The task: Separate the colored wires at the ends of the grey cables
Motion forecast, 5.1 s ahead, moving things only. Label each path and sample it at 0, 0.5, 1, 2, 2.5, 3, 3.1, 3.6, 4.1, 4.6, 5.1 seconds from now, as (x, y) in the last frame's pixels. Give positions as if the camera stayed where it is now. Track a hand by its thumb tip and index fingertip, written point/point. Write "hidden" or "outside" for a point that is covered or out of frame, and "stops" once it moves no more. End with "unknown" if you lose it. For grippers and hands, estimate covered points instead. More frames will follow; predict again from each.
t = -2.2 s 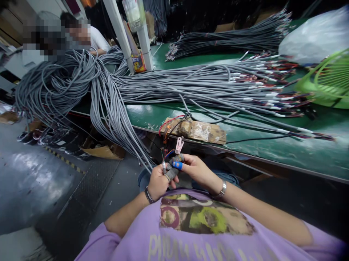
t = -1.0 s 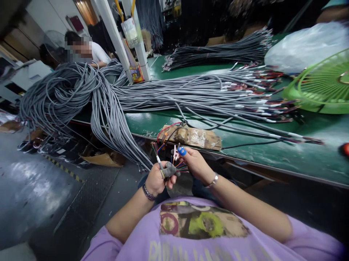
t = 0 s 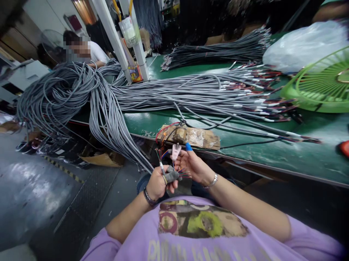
grey cables with colored wire ends: (162, 167) (161, 165) (162, 164) (160, 166) (159, 171) (159, 169) (160, 168) (161, 170) (167, 174) (159, 171) (162, 167)
left hand: (178, 172)/(174, 178) (178, 167)/(176, 175) (179, 167)/(175, 174) (175, 165)/(175, 173) (174, 171)/(174, 177) (173, 167)/(174, 173) (173, 167)/(173, 173) (173, 168)/(173, 174) (184, 177)/(178, 181) (173, 170)/(173, 177) (176, 165)/(175, 172)
right hand: (183, 143)/(173, 152) (178, 147)/(175, 155) (179, 141)/(173, 151) (178, 145)/(173, 151) (181, 144)/(173, 150) (180, 146)/(175, 155) (178, 145)/(172, 152) (181, 144)/(173, 154) (173, 171)/(173, 173) (177, 164)/(178, 169) (179, 145)/(175, 153)

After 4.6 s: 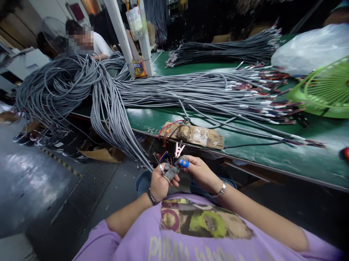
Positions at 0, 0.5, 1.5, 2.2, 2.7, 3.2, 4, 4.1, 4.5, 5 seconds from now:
right hand: (180, 161)/(180, 166) (183, 142)/(178, 151) (183, 142)/(176, 149) (186, 145)/(177, 155) (178, 168)/(176, 167) (184, 144)/(178, 156) (185, 141)/(175, 148) (183, 142)/(175, 148) (184, 143)/(176, 151) unknown

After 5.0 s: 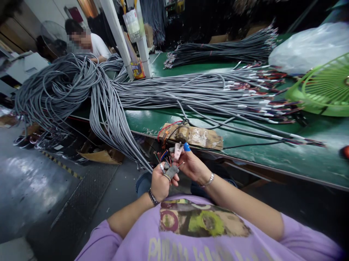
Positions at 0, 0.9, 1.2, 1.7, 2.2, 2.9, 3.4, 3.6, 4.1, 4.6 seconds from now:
left hand: (177, 165)/(174, 172) (176, 167)/(174, 173) (180, 172)/(177, 177) (172, 166)/(174, 172) (177, 166)/(178, 171) (178, 165)/(178, 171) (176, 168)/(177, 175) (175, 168)/(176, 175) (175, 168)/(175, 176) (178, 166)/(179, 174)

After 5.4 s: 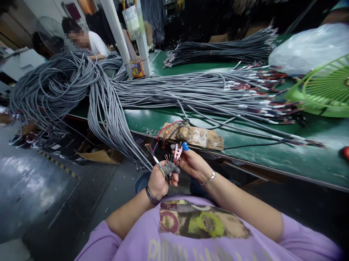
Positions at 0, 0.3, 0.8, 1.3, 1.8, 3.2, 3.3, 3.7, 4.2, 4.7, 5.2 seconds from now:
grey cables with colored wire ends: (157, 161) (159, 162) (158, 169) (160, 165) (158, 169) (160, 173) (161, 172) (157, 170) (156, 169) (161, 165) (158, 170)
left hand: (175, 164)/(176, 170) (176, 165)/(178, 173) (176, 168)/(177, 175) (176, 164)/(177, 170) (175, 167)/(175, 175) (175, 172)/(175, 177) (175, 172)/(176, 177) (172, 168)/(173, 175) (173, 167)/(174, 172) (177, 163)/(177, 169) (174, 166)/(174, 172)
right hand: (180, 143)/(176, 149) (182, 142)/(176, 149) (183, 144)/(175, 151) (180, 145)/(176, 150) (182, 148)/(177, 155) (178, 162)/(178, 166) (176, 166)/(176, 169) (173, 168)/(177, 170) (180, 149)/(177, 157) (182, 142)/(175, 150) (186, 147)/(177, 156)

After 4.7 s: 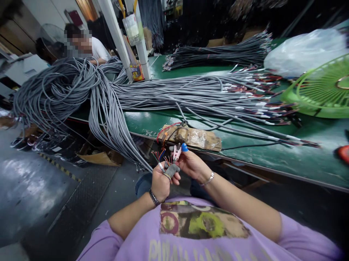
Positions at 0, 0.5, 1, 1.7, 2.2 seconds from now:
grey cables with colored wire ends: (161, 166) (158, 171) (156, 171) (156, 174) (159, 172)
left hand: (177, 164)/(176, 170) (173, 167)/(174, 172) (170, 168)/(169, 169) (173, 175)/(174, 172) (175, 171)/(176, 167)
right hand: (180, 143)/(174, 151) (185, 148)/(177, 157) (178, 164)/(181, 167) (175, 165)/(177, 167) (180, 144)/(173, 150)

